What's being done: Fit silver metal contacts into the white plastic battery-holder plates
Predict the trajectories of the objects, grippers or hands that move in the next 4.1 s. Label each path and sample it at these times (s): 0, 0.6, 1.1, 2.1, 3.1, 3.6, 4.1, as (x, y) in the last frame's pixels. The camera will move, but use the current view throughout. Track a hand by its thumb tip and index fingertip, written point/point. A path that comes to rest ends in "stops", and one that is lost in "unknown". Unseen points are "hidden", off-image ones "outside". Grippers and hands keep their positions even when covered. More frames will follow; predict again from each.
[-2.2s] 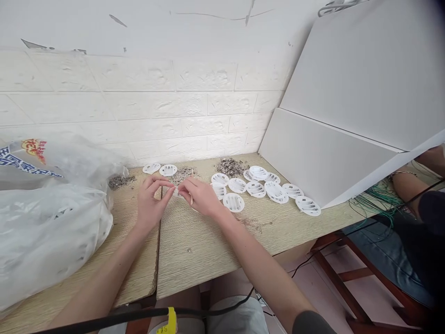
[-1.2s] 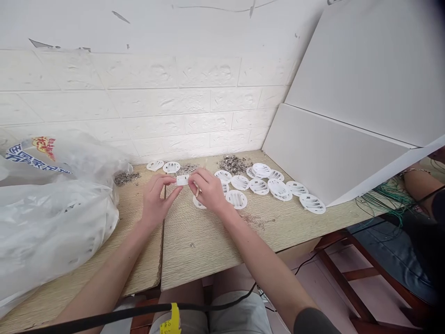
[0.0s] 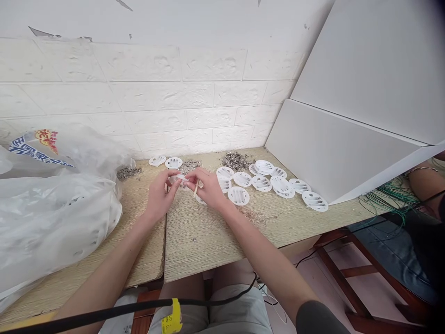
round white plastic battery-holder plate: (181, 180) (185, 183) (185, 182) (185, 192) (178, 199) (177, 203) (177, 207)
thin wooden stick: (196, 188) hidden hidden (200, 186) (206, 178) stops
left hand: (181, 179)/(180, 175) (182, 181)/(187, 181) (183, 183)/(187, 187) (189, 184)/(186, 183) (186, 197)/(187, 199) (185, 200)/(188, 201) (184, 206)/(187, 204)
right hand: (184, 182)/(185, 180) (187, 181)/(188, 183) (187, 181)/(190, 186) (188, 182)/(188, 181) (199, 171)/(197, 173) stops

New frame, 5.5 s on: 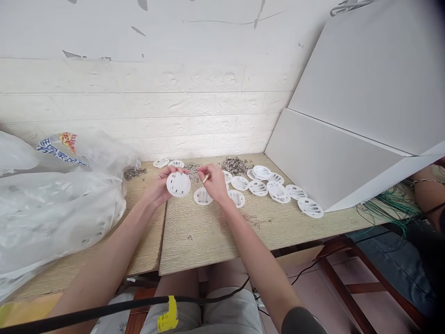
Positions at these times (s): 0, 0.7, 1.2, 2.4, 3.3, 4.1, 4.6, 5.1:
round white plastic battery-holder plate: (179, 184) (183, 183) (188, 181) (175, 194) (150, 199) (144, 199) stops
round white plastic battery-holder plate: (203, 196) (203, 196) (203, 196) (203, 196) (203, 196) (203, 197) (202, 199) (191, 187)
left hand: (179, 176)/(175, 173) (185, 178)/(181, 175) (181, 173)/(180, 171) (183, 182)/(179, 190) (164, 186)/(158, 190) (200, 199)/(205, 193) (197, 198)/(199, 199) (191, 188)/(186, 176)
right hand: (200, 172)/(198, 172) (198, 171)/(196, 174) (194, 175)/(194, 175) (211, 178)/(203, 179) (210, 176)/(206, 174) (199, 180)/(198, 176) (200, 177)/(198, 179) (203, 169)/(204, 169)

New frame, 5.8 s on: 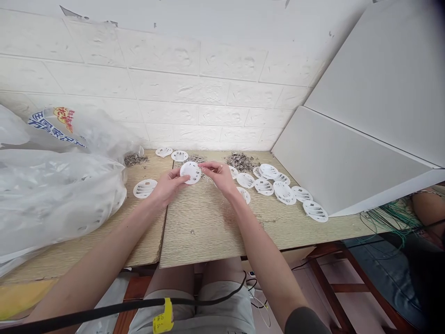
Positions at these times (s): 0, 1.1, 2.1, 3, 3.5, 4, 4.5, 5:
round white plastic battery-holder plate: (191, 173) (195, 182) (195, 178) (194, 178) (195, 177) (195, 177) (193, 180) (191, 173)
left hand: (193, 175)/(193, 170) (192, 170)/(196, 171) (193, 170)/(195, 171) (191, 168)/(194, 174) (190, 168)/(194, 170) (194, 173)/(198, 169) (194, 173)/(197, 174) (184, 161)/(193, 164)
right hand: (201, 169)/(198, 166) (199, 172)/(195, 172) (198, 172)/(197, 170) (197, 173)/(199, 175) (198, 171)/(199, 173) (198, 170)/(197, 174) (195, 171)/(199, 184) (211, 157)/(204, 166)

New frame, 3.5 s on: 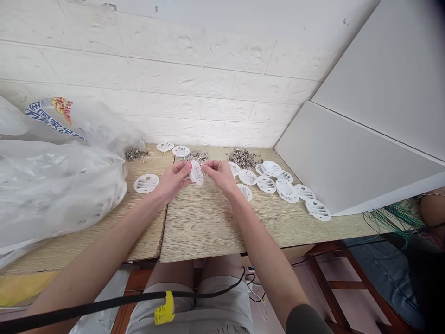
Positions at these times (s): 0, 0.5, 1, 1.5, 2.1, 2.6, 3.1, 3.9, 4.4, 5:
left hand: (192, 163)/(196, 166) (196, 168)/(199, 164) (196, 168)/(199, 170) (186, 156)/(195, 160) (184, 154)/(194, 157) (184, 156)/(195, 162) stops
right hand: (200, 166)/(201, 169) (199, 166)/(198, 170) (197, 167)/(200, 179) (214, 153)/(206, 162) (205, 158)/(204, 159) (201, 163)/(201, 164) (203, 160)/(202, 160) (205, 159)/(208, 157) stops

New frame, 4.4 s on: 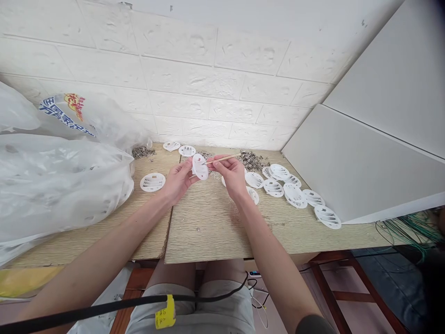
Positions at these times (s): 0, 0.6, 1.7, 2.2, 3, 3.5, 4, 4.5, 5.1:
left hand: (192, 156)/(202, 160) (193, 158)/(202, 161) (195, 160)/(203, 161) (199, 163)/(205, 163) (185, 145)/(196, 150) (185, 147)/(193, 150) (189, 150)/(198, 154) (197, 155)/(202, 157) (196, 156)/(201, 158)
right hand: (213, 160)/(214, 159) (214, 160)/(215, 159) (214, 159)/(214, 159) (210, 161)/(212, 162) (201, 174)/(197, 171) (218, 166)/(216, 165) (214, 158)/(216, 158) (211, 160)/(213, 162) (207, 165)/(209, 166)

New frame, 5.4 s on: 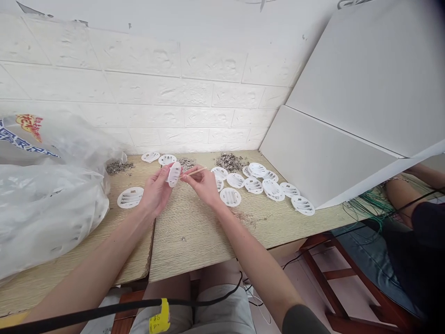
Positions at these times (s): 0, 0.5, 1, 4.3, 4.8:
round white plastic battery-holder plate: (174, 173) (177, 176) (180, 175) (188, 173) (188, 173)
thin wooden stick: (194, 173) (200, 168) (203, 168) hidden hidden
right hand: (180, 175)/(184, 176) (188, 168)/(191, 170) (190, 168)/(193, 168) (195, 165)/(195, 170) (195, 165)/(195, 169)

